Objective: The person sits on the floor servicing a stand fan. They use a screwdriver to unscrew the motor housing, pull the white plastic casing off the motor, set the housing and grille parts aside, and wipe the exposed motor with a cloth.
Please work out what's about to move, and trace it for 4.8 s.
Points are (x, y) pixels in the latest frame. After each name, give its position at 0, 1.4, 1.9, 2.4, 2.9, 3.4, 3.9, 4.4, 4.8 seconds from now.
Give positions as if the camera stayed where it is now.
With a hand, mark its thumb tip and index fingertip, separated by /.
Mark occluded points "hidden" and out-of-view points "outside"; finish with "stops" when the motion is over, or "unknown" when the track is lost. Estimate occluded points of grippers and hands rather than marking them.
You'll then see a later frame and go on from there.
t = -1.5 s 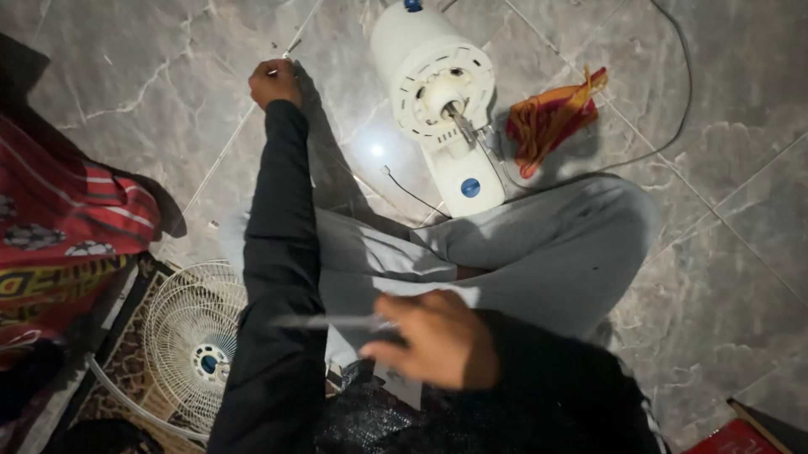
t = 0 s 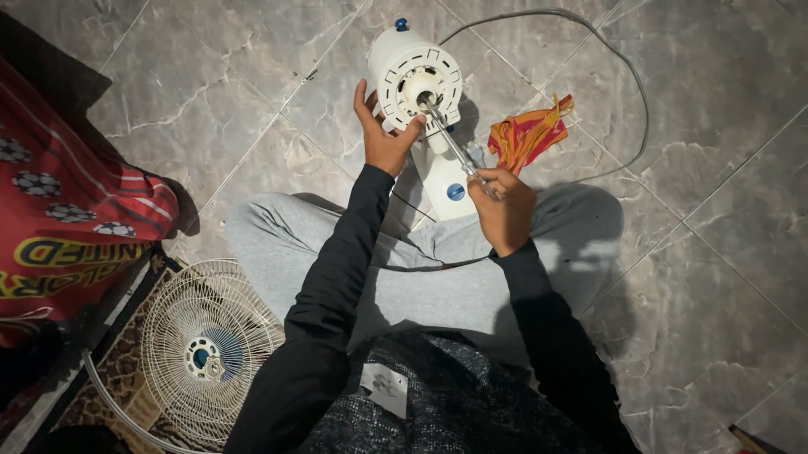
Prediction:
clear-handled screwdriver: (465, 160) (465, 150) (466, 140) (463, 135) (465, 137) (464, 132) stops
left hand: (422, 120)/(363, 82) (392, 41)/(416, 42) (398, 37)/(420, 40) (398, 37)/(419, 40) (399, 36)/(420, 40) (398, 31)/(421, 39) (402, 34)/(419, 39) stops
right hand: (471, 181)/(476, 175) (468, 162)/(479, 162) (478, 156)/(489, 143) (475, 160)/(486, 153) (475, 149)/(490, 148) (474, 146)/(501, 152) (474, 145)/(496, 151) (470, 142)/(503, 122) (469, 143)/(483, 118)

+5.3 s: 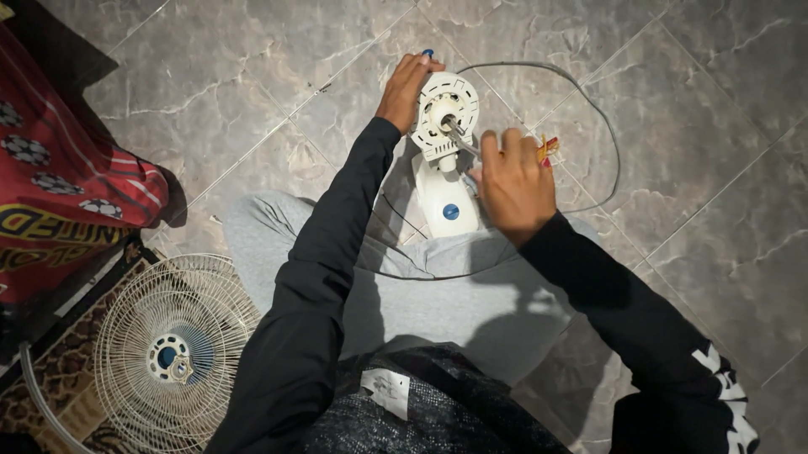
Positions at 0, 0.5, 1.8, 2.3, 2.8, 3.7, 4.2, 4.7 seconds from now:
clear-handled screwdriver: (468, 149) (468, 149) (465, 150) (492, 160) (469, 139) (460, 133) (414, 206) (415, 226)
left hand: (422, 61)/(438, 68) (422, 63)/(437, 71) (422, 61)/(439, 70) (420, 62)/(440, 72) (415, 64)/(439, 74) (416, 67)/(443, 75) (375, 174)/(390, 177) (352, 140)/(364, 145)
right hand: (480, 167)/(496, 138) (483, 170)/(490, 143) (489, 175)/(489, 165) (506, 178)/(518, 166) (444, 144)/(456, 140) (451, 145)/(457, 145) (409, 203)/(413, 195) (416, 233)/(418, 225)

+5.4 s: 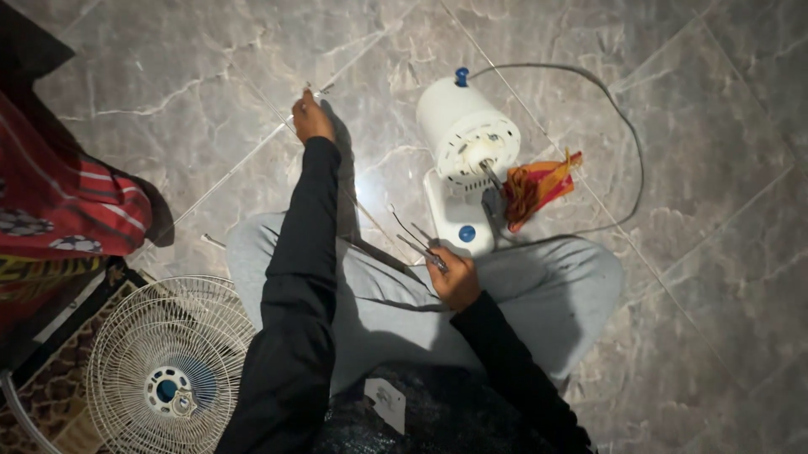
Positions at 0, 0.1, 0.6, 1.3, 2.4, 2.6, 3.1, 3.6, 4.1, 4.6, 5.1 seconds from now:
clear-handled screwdriver: (427, 255) (447, 260) (531, 149) (533, 145) (533, 164) (535, 166) (536, 163) (532, 166) (527, 163) (522, 159) (503, 156)
left hand: (306, 80)/(300, 92) (317, 78)/(296, 89) (439, 142)/(415, 72) (430, 136)/(411, 70) (434, 144)/(414, 77) (439, 147)/(415, 77) (434, 142)/(415, 79) (430, 143)/(413, 83) (428, 138)/(408, 77) (427, 139)/(404, 75) (422, 135)/(399, 72)
right hand: (433, 260)/(433, 254) (444, 254)/(446, 248) (502, 149)/(506, 124) (502, 148)/(496, 125) (503, 166)/(493, 148) (504, 168)/(498, 150) (503, 167)/(498, 147) (502, 169)/(496, 149) (497, 169)/(491, 147) (488, 170)/(489, 155) (475, 170)/(478, 155)

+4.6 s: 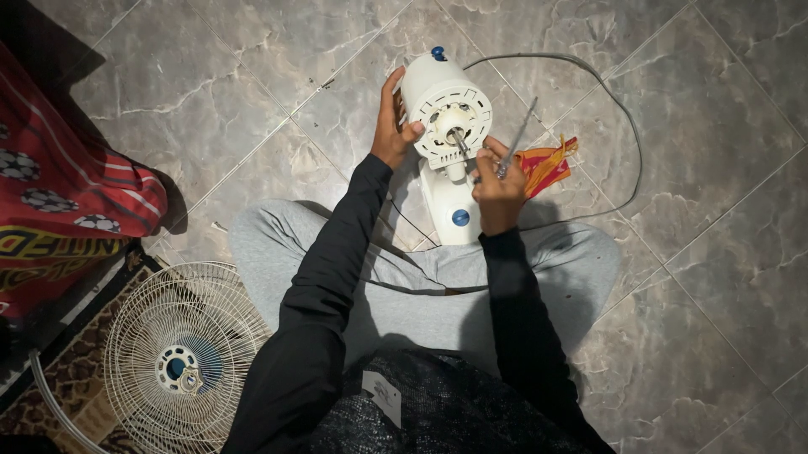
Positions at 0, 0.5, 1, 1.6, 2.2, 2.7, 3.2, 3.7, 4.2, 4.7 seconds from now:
white fan body with motor housing: (449, 136) (446, 135) (445, 133) (444, 132) (445, 134) (451, 136) (472, 132) (472, 128) stops
clear-handled screwdriver: (515, 144) (497, 143) (498, 139) (498, 138) (497, 141) (498, 159) (526, 144) (508, 165) (516, 139) (552, 87)
left hand: (420, 125)/(400, 69) (415, 121)/(395, 66) (411, 118)/(396, 70) (411, 119)/(398, 73) (411, 122)/(397, 73) (432, 134)/(400, 81) (422, 95)/(433, 89) (410, 91)/(443, 89) (409, 77)/(443, 77) (422, 63)/(457, 71)
right hand: (482, 156)/(483, 142) (469, 157)/(473, 143) (471, 155)/(474, 141) (473, 155)/(475, 137) (473, 158)/(475, 140) (450, 179)/(495, 135) (468, 162)/(512, 131) (461, 181)/(503, 154) (477, 148)/(493, 138) (497, 104)/(505, 110)

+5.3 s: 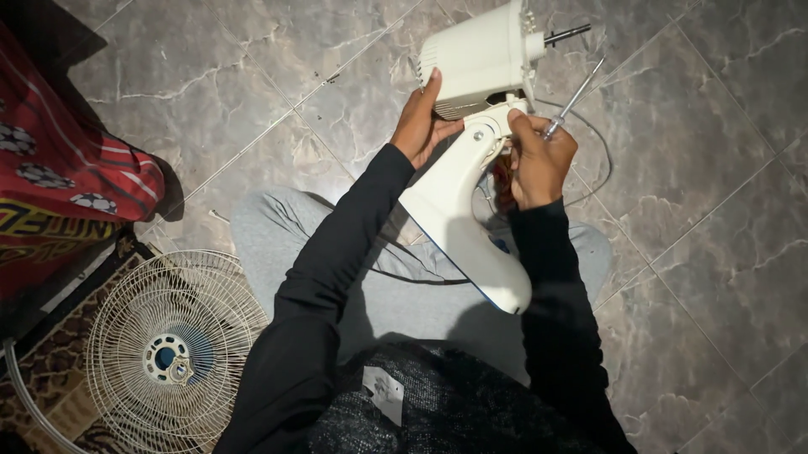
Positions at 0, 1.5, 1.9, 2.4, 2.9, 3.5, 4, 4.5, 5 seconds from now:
white fan body with motor housing: (477, 131) (528, 94) (566, 72) (532, 80) (493, 90) (436, 134) (415, 138) (430, 142) (435, 136)
clear-handled screwdriver: (568, 107) (554, 148) (557, 136) (562, 115) (565, 102) (513, 146) (477, 146) (508, 157) (485, 103)
left hand: (434, 73)/(458, 85) (501, 141)/(451, 72) (550, 113)/(493, 48) (567, 29)/outside (457, 109)/(445, 12) (408, 165)/(396, 78) (385, 170)/(366, 99) (378, 119)/(375, 92) (402, 124)/(392, 92)
right hand: (515, 114)/(513, 123) (555, 128)/(544, 108) (568, 122)/(552, 113) (565, 92)/(541, 104) (518, 122)/(529, 108) (473, 167)/(480, 152) (445, 170)/(454, 149) (473, 173)/(486, 135) (445, 141)/(486, 104)

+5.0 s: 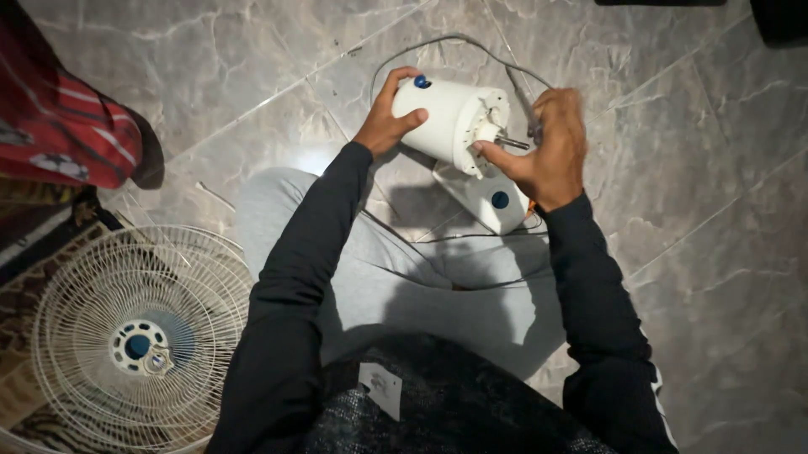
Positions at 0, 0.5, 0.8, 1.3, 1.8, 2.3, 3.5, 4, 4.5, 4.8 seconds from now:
white fan body with motor housing: (463, 136) (462, 135) (467, 136) (470, 140) (452, 136) (447, 144) (451, 149) (450, 151) (450, 147) (458, 147)
clear-handled screwdriver: (530, 116) (485, 94) (504, 92) (519, 110) (540, 153) (482, 151) (509, 170) (501, 160) (535, 163) (536, 169)
left hand: (426, 116)/(417, 77) (445, 117)/(433, 76) (451, 119)/(441, 78) (450, 120)/(443, 82) (413, 100)/(415, 79) (400, 111)/(406, 86) (398, 119)/(404, 89) (407, 120)/(417, 93) (404, 106)/(417, 85) (406, 103)/(422, 85)
right hand: (479, 146)/(531, 117) (472, 165)/(511, 94) (485, 165)/(523, 89) (487, 153)/(527, 86) (488, 177)/(519, 144) (442, 178)/(488, 128) (460, 187)/(503, 140) (465, 167)/(483, 143) (497, 155)/(499, 148) (501, 160)/(509, 151)

